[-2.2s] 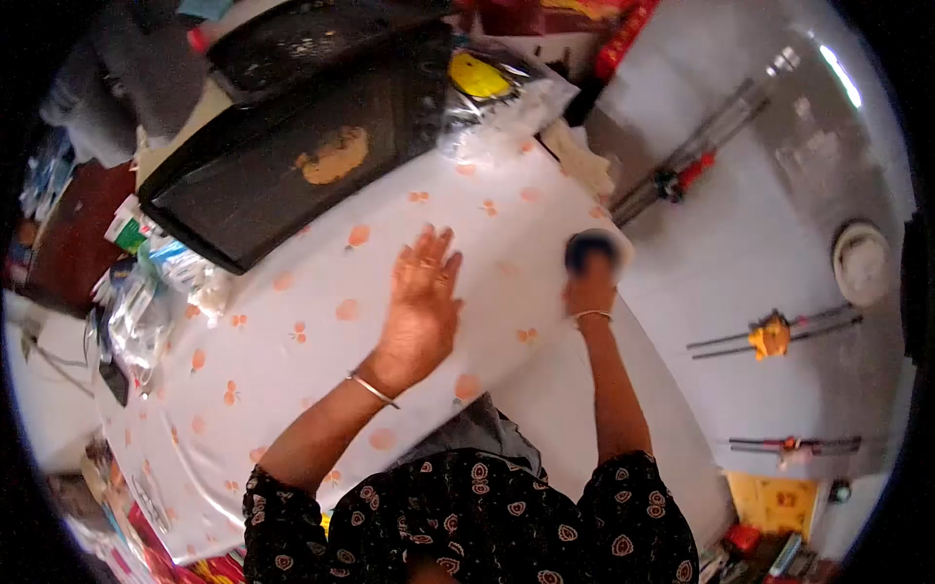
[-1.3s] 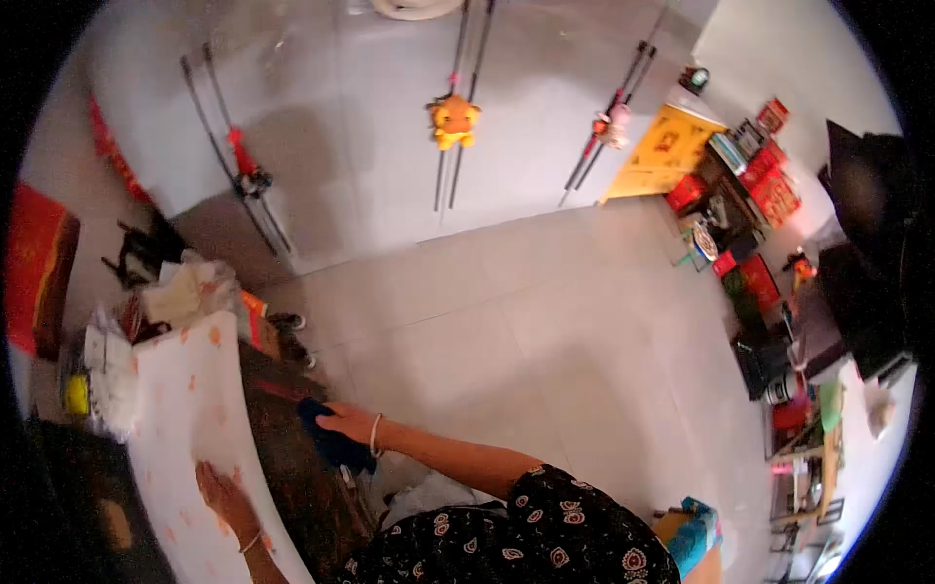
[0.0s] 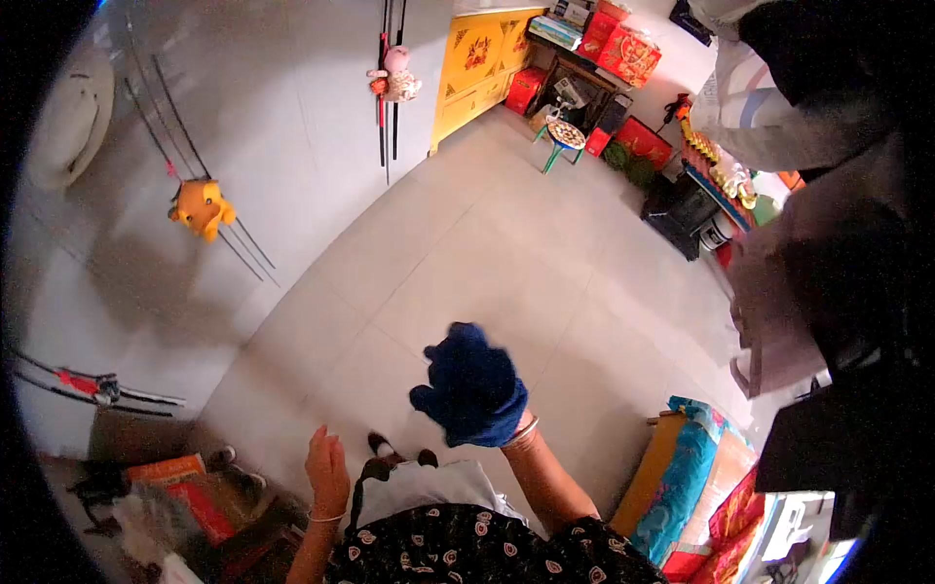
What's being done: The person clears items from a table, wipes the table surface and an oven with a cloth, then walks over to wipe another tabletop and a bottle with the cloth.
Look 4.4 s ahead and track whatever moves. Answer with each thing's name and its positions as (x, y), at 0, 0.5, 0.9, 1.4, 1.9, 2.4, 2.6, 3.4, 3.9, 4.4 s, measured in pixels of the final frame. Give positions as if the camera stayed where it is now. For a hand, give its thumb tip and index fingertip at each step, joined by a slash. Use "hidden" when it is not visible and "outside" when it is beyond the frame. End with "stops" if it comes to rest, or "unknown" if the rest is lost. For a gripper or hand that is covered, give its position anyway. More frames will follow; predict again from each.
dark blue cloth: (470, 385) (480, 195) (511, 175) (549, 111) (537, 66) (555, 61) (553, 49) outside (474, 4) outside
left hand: (337, 443)/(335, 436) (327, 301)/(326, 293) (394, 214)/(396, 208) (445, 153)/(441, 155) (458, 88)/(457, 87) (482, 58)/(479, 57) (486, 52)/(482, 52) (465, 2)/(461, 1) (454, 4)/(450, 3) (456, 8)/(449, 6)
right hand: (432, 398)/(429, 352) (438, 187)/(455, 168) (539, 161)/(511, 150) (566, 101)/(542, 100) (534, 58)/(528, 66) (542, 57)/(546, 56) (543, 46)/(541, 47) outside (470, 6)/(469, 2) (417, 0)/outside

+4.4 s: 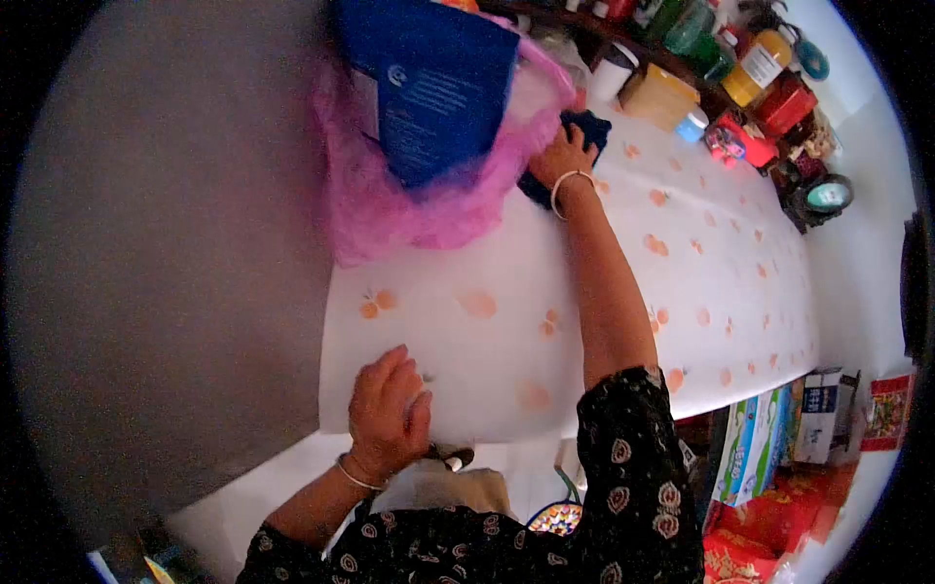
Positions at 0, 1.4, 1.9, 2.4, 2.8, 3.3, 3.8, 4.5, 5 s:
dark blue cloth: (570, 150) (588, 237) (420, 208) (400, 233) (400, 336) (651, 213) (584, 164) (577, 117) (645, 151)
pink plastic bag with blue package: (427, 146) (458, 87) (453, 83) (457, 116) (440, 157) (460, 139) (451, 154) (464, 148) (464, 148)
left hand: (421, 394)/(411, 366) (373, 46)/(374, 23) outside (367, 19)/(376, 18) (364, 64)/(365, 49) (356, 112)/(351, 93) (369, 219)/(356, 206) stops
right hand: (525, 151)/(545, 123) (560, 278)/(570, 234) (397, 225)/(393, 181) (370, 235)/(377, 189) (410, 420)/(382, 382) (644, 224)/(655, 201) (583, 176)/(584, 150) (565, 116)/(567, 99) (643, 155)/(648, 136)

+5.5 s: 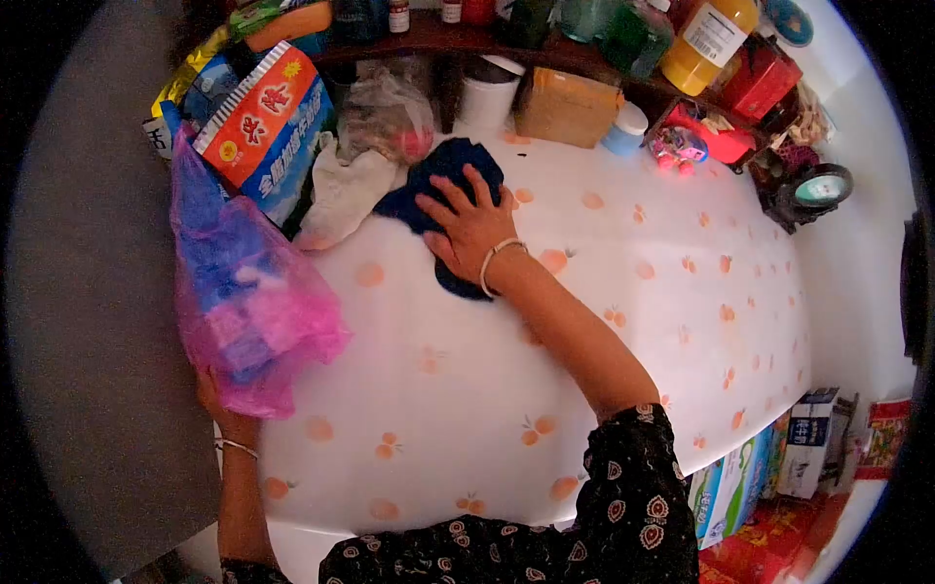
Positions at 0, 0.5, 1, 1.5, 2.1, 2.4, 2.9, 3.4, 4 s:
dark blue cloth: (453, 204) (456, 204) (456, 204) (456, 204) (456, 204) (456, 204) (456, 204) (456, 204) (550, 157)
small dark scrap: (522, 155) (522, 154) (532, 182) (463, 367) hidden hidden hidden hidden hidden
left hand: (220, 360)/(217, 341) (220, 361)/(217, 342) (216, 357)/(210, 338) (231, 348)/(217, 334) (226, 313)/(222, 292) (230, 297)/(227, 275) (229, 321)/(216, 301) (238, 355)/(223, 342) (223, 367)/(212, 342)
right hand: (430, 237)/(423, 199) (528, 162)/(527, 154) (529, 168)/(529, 173) (486, 331)/(479, 321) (591, 542)/(586, 544) (607, 545)/(610, 545) (662, 538)/(675, 529) (447, 305)/(468, 228) (555, 190)/(557, 163)

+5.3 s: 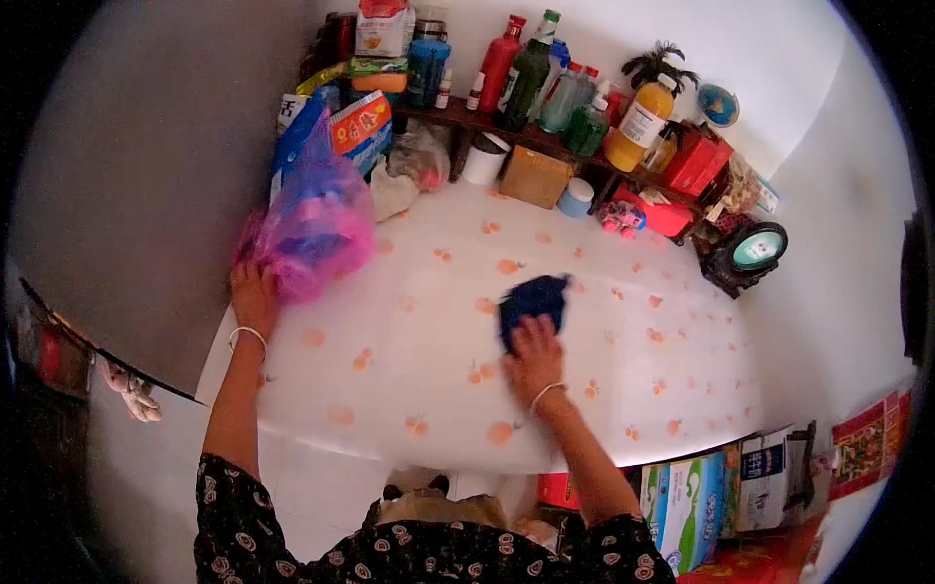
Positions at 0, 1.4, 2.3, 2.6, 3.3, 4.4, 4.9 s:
dark blue cloth: (532, 308) (528, 241) (524, 240) (526, 240) (525, 241) (548, 198) (571, 210)
green glass beer bottle: (526, 77) (526, 77) (538, 61) (539, 61) (492, 22) (564, 224) (555, 233)
left hand: (268, 274)/(257, 261) (419, 144)/(403, 124) (547, 99)/(509, 74) (542, 88)/(513, 67) (501, 30)/(460, 10) (555, 264)/(556, 234) (557, 272)/(533, 229)
right hand: (504, 360)/(515, 333) (526, 256)/(532, 238) (524, 258)/(532, 239) (524, 259)/(532, 239) (525, 258)/(531, 240) (577, 202)/(568, 176) (558, 197)/(564, 196)

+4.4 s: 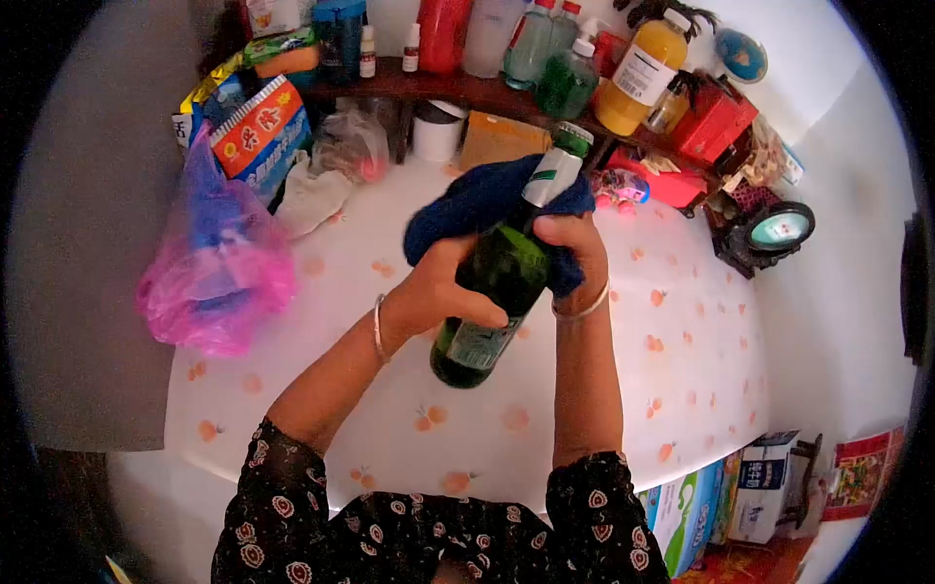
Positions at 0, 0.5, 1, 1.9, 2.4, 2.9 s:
dark blue cloth: (494, 209) (534, 219) (544, 196) (482, 264) (488, 269) (488, 269)
green glass beer bottle: (504, 273) (503, 266) (497, 245) outside (410, 123) (375, 68)
left hand: (500, 319)/(511, 256) (517, 303)/(482, 242) (504, 300)/(483, 228) (415, 35)/outside (456, 193)/(417, 122) (413, 151)/(349, 107)
right hand: (534, 222)/(525, 170) (508, 206)/(521, 200) (508, 187)/(523, 178) (475, 268)/(492, 252) (418, 85)/(448, 76) outside

